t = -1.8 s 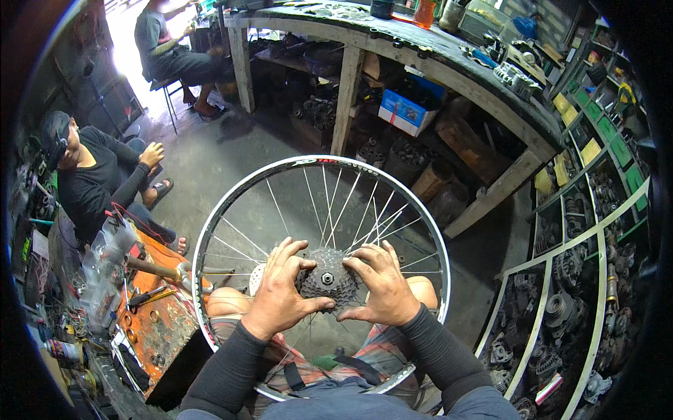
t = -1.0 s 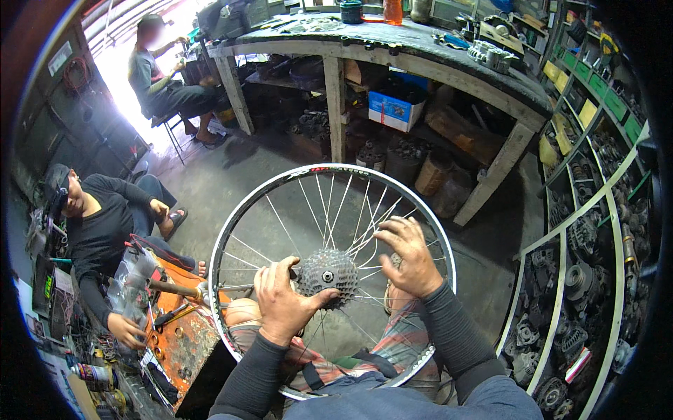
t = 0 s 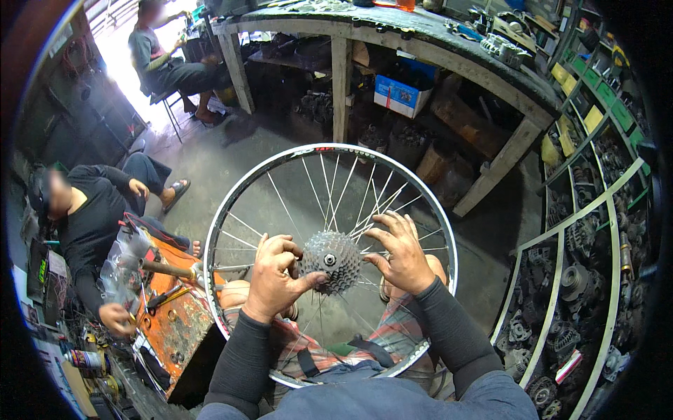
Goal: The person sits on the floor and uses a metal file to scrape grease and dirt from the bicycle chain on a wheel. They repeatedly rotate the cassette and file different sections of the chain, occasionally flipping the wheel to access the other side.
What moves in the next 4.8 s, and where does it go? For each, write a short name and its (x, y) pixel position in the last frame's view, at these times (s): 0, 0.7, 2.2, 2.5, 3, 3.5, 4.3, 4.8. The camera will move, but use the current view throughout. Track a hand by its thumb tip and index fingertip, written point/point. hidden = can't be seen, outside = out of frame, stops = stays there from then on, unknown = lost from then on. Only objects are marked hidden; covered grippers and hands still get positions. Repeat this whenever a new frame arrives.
left hand: (323, 281)/(299, 265) (323, 275)/(300, 262) (326, 281)/(305, 268) (328, 280)/(309, 252) (335, 292)/(315, 242) (325, 303)/(312, 244) (320, 301)/(314, 241) (217, 233)/(209, 222)
right hand: (364, 261)/(367, 231) (366, 269)/(373, 221) (366, 266)/(364, 242) (366, 270)/(365, 241) (356, 288)/(357, 238) (358, 280)/(355, 239) (358, 286)/(356, 238) (347, 286)/(354, 234)

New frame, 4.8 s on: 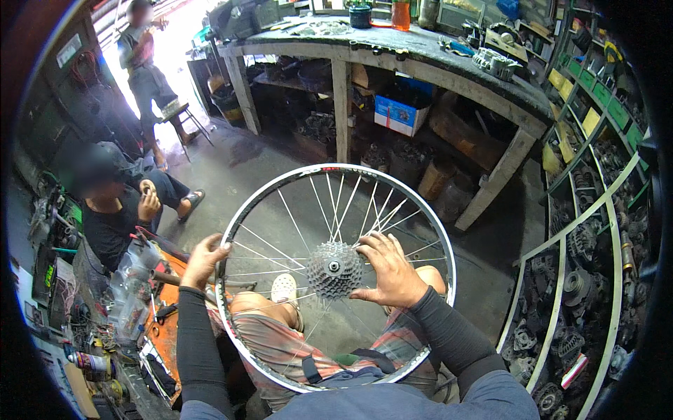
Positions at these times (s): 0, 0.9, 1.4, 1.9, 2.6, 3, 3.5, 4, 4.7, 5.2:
spoked bicycle wheel with cassette: (334, 273) (346, 255) (357, 269) (348, 280) (345, 265) (348, 264) (350, 262) (346, 268) (347, 263) (351, 262)
left hand: (229, 247)/(220, 237) (308, 311)/(255, 225) (360, 310)/(344, 285) (357, 312)/(342, 289) (333, 245)/(331, 226) (333, 246)/(329, 224) (335, 247)/(329, 223) (336, 258)/(333, 225) (338, 248)/(330, 216) (345, 245)/(336, 215)
right hand: (352, 297)/(358, 247) (377, 262)/(370, 228) (365, 263)/(355, 267) (364, 279)/(358, 287) (362, 266)/(354, 277) (363, 267)/(356, 278) (362, 268)/(356, 277) (362, 277)/(358, 281) (362, 283)/(360, 287) (366, 282)/(361, 285)

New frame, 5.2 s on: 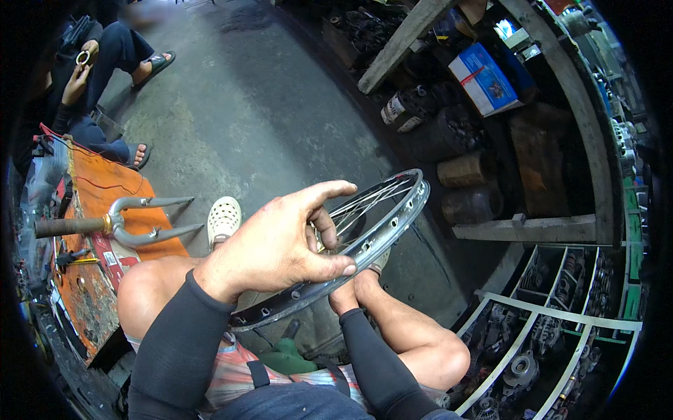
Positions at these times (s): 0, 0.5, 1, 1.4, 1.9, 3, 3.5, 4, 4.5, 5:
spoked bicycle wheel with cassette: (328, 244) (323, 250) (324, 250) (325, 261) (326, 258) (324, 257) (325, 255) (324, 256) (325, 255) (325, 248)
left hand: (349, 274)/(348, 190) (315, 327)/(324, 271) (287, 276)/(301, 243) (282, 300)/(314, 248) (282, 294)/(310, 242) (285, 296)/(310, 242) (287, 294)/(311, 242) (286, 295)/(311, 242) (289, 293)/(313, 243) (284, 284)/(304, 236)
right hand: (331, 257)/(322, 255) (329, 262)/(323, 258) (331, 264)/(320, 258) (328, 273)/(323, 276) (328, 269)/(321, 267) (328, 268)/(323, 264) (327, 268)/(322, 265) (328, 269)/(321, 266) (329, 267)/(320, 261) (339, 258)/(321, 254)

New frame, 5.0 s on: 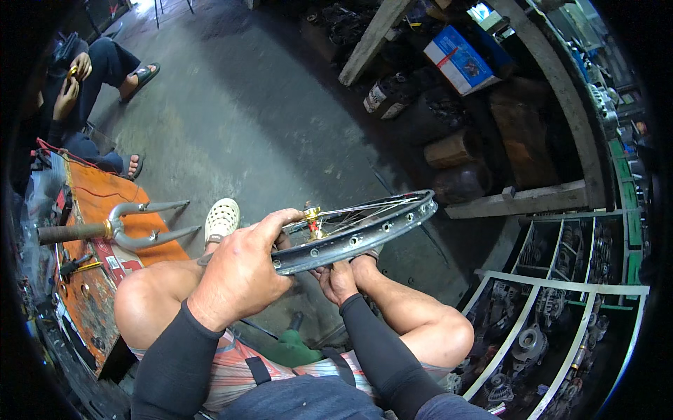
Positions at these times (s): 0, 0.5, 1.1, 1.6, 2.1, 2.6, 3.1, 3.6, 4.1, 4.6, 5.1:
spoked bicycle wheel with cassette: (319, 234) (318, 229) (316, 229) (318, 222) (326, 220) (410, 165) (341, 297) (355, 331) (352, 310) (352, 310) (350, 304)
left hand: (279, 267)/(294, 217) (280, 260)/(293, 212) (275, 250)/(282, 204) (273, 249)/(280, 201) (275, 242)/(289, 213) unknown
right hand: (334, 245)/(317, 243) (335, 241)/(316, 241) (324, 236)/(310, 235) (308, 240)/(330, 224) (314, 237)/(334, 222) (571, 298)/(581, 234) (488, 289)/(514, 263) (441, 314)/(482, 287) (340, 347)/(411, 294) (347, 344)/(399, 292) (390, 322)/(402, 285)

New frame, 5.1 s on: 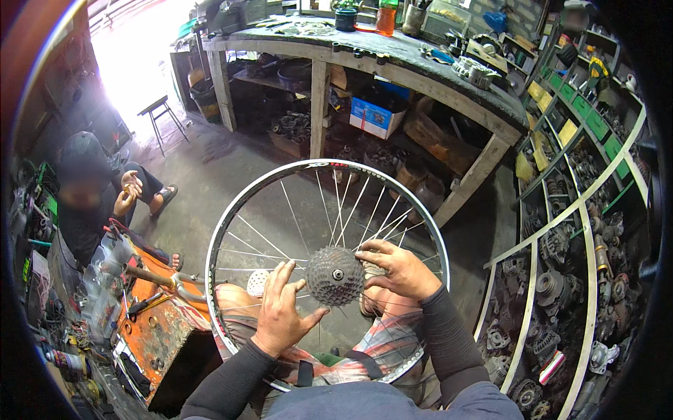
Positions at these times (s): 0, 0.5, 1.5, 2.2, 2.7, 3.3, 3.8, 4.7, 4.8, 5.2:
spoked bicycle wheel with cassette: (331, 275) (330, 275) (329, 276) (329, 276) (325, 275) (270, 270) (257, 266) (264, 272) (268, 271) (324, 271)
flat metal bar with chain (chain whip): hidden hidden hidden hidden hidden (361, 357) (363, 347) (365, 342) (371, 344) (462, 308)
left hand: (320, 312)/(303, 281) (321, 319)/(322, 310) (341, 293)/(343, 260) (346, 290)/(340, 260) (337, 287)/(334, 256) (255, 268)/(239, 222) (251, 270)/(232, 225) (244, 282)/(211, 229) (238, 274)/(201, 222) (348, 308)/(362, 261)
right hand: (366, 286)/(357, 254) (360, 258)/(356, 246) (358, 253)/(358, 243) (368, 253)/(362, 242) (382, 251)/(374, 237) (388, 373)/(387, 374) (355, 346)/(367, 348) (361, 340)/(366, 343) (373, 333)/(378, 335) (461, 313)/(476, 300)

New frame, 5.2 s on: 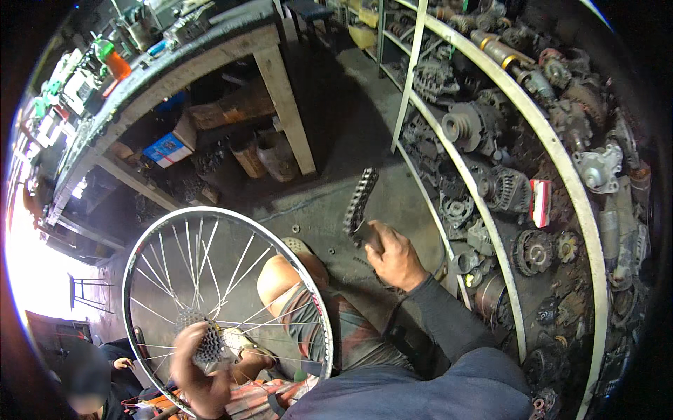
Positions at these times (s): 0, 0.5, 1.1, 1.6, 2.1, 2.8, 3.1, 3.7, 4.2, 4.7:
spoked bicycle wheel with cassette: (221, 320) (216, 324) (216, 324) (216, 324) (216, 324) (216, 324) (216, 324) (214, 329) (209, 332) (204, 335)
flat metal bar with chain (chain whip): (370, 236) (325, 286) (246, 318) (216, 329) (274, 345) (281, 355) (265, 346) (267, 290) stops
left hand: (223, 361)/(191, 324) (305, 299)/(298, 274) (163, 334)/(160, 315) (174, 349)/(174, 335) (290, 381)/(285, 350) (258, 399)/(243, 367) (212, 395)/(199, 374) (199, 341)/(193, 324) (172, 314)/(179, 316) (183, 330)/(165, 315)
right hand: (368, 247)/(371, 222) (332, 305)/(322, 277) (345, 325)/(331, 302) (270, 314)/(244, 283) (231, 371)/(191, 347) (308, 364)/(282, 343) (313, 342)/(296, 323) (312, 292)/(296, 277) (310, 294)/(300, 282) (311, 289)/(307, 276)

